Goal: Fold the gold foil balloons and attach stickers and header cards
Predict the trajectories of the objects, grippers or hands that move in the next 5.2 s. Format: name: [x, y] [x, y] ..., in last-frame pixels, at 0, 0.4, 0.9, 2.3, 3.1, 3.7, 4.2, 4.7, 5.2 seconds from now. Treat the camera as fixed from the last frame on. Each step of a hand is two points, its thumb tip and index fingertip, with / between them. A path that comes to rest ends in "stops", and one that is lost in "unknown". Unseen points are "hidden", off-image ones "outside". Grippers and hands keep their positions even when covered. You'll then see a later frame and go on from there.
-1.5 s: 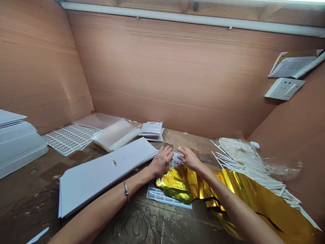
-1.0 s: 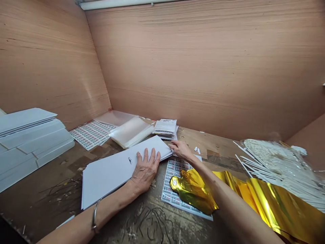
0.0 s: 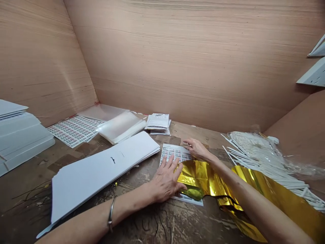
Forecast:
bunch of gold foil balloons: [241, 188] [248, 192] [245, 187] [247, 189] [247, 189] [247, 189] [247, 189] [250, 190] [253, 192]
left hand: [186, 188]/[183, 165] [195, 214]/[194, 181] [192, 181]/[187, 163] [190, 177]/[185, 160] [178, 157]/[179, 154] [173, 168]/[176, 165] [173, 165]/[172, 170] [177, 166]/[175, 169] [179, 164]/[176, 167]
right hand: [185, 146]/[182, 144] [189, 152]/[189, 148] [192, 148]/[190, 147] [183, 154]/[182, 155] [182, 156]/[185, 157] [185, 169]/[187, 170] [185, 167]/[184, 172] [185, 179]/[184, 180] [184, 181]/[177, 176]

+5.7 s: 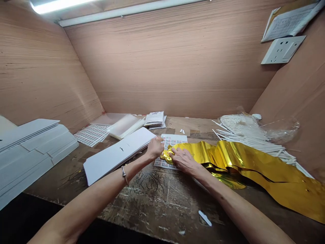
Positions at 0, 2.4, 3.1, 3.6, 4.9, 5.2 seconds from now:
left hand: [163, 147]/[165, 147] [166, 140]/[167, 141] [159, 151]/[159, 152] [162, 135]/[161, 138] [166, 141]/[165, 141] [166, 133]/[165, 135]
right hand: [174, 159]/[171, 158] [179, 143]/[179, 143] [174, 142]/[174, 143] [169, 143]/[170, 144] stops

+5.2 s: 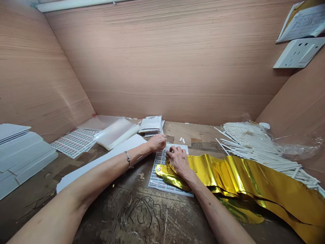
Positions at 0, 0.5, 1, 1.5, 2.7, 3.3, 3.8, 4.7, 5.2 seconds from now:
left hand: [164, 143]/[163, 145] [154, 163]/[158, 167] [162, 173]/[159, 176] [154, 181]/[152, 185] [166, 189]/[166, 189] [158, 177]/[163, 178] [159, 167]/[160, 171] [155, 159]/[156, 162] [157, 145]/[157, 148]
right hand: [168, 156]/[168, 156] [168, 151]/[170, 159] [170, 168]/[172, 172] [167, 171]/[170, 174] [165, 169]/[171, 167] [165, 188]/[166, 178] [168, 177]/[166, 176] unknown

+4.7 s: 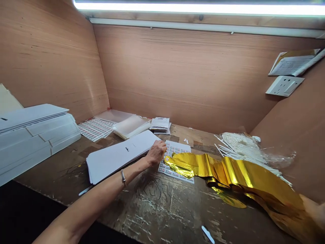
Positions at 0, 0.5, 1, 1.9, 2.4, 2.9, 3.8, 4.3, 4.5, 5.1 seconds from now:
left hand: [166, 150]/[165, 153] [166, 142]/[165, 144] [166, 143]/[165, 145] [167, 143]/[166, 145] [166, 142]/[166, 144] [176, 159]/[175, 158] [165, 169]/[162, 174] [169, 172]/[173, 170] [169, 172]/[172, 171] [169, 172]/[170, 172]

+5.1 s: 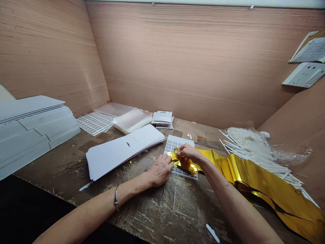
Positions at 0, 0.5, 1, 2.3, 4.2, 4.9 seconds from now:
bunch of gold foil balloons: [237, 171] [237, 171] [236, 171] [237, 171] [238, 171] [228, 166]
left hand: [171, 168]/[172, 168] [171, 168]/[173, 167] [171, 169]/[173, 167] [173, 172]/[173, 174] [179, 160]/[177, 158] [176, 156]/[172, 153]
right hand: [179, 156]/[178, 158] [177, 156]/[178, 158] [177, 156]/[177, 159] [173, 156]/[179, 156] [266, 161]/[260, 160] [174, 142]/[174, 145]

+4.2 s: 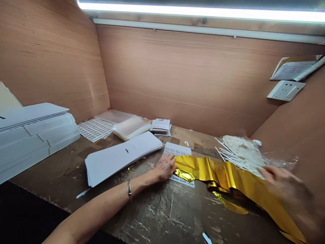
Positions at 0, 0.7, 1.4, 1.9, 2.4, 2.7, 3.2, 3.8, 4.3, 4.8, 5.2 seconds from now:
bunch of gold foil balloons: [233, 178] [223, 173] [223, 173] [223, 173] [228, 176] [232, 178] [234, 180] stops
left hand: [177, 167]/[175, 165] [174, 163]/[170, 160] [174, 163]/[171, 159] [172, 160]/[170, 160] unknown
right hand: [257, 167]/[252, 168] [172, 149]/[172, 152] [172, 151]/[171, 152] [178, 142]/[175, 143] [178, 167]/[174, 165] [181, 166]/[174, 163] [183, 168]/[181, 168] [180, 169]/[174, 164] [178, 170]/[175, 168] [177, 166]/[175, 167] [181, 159]/[184, 166]

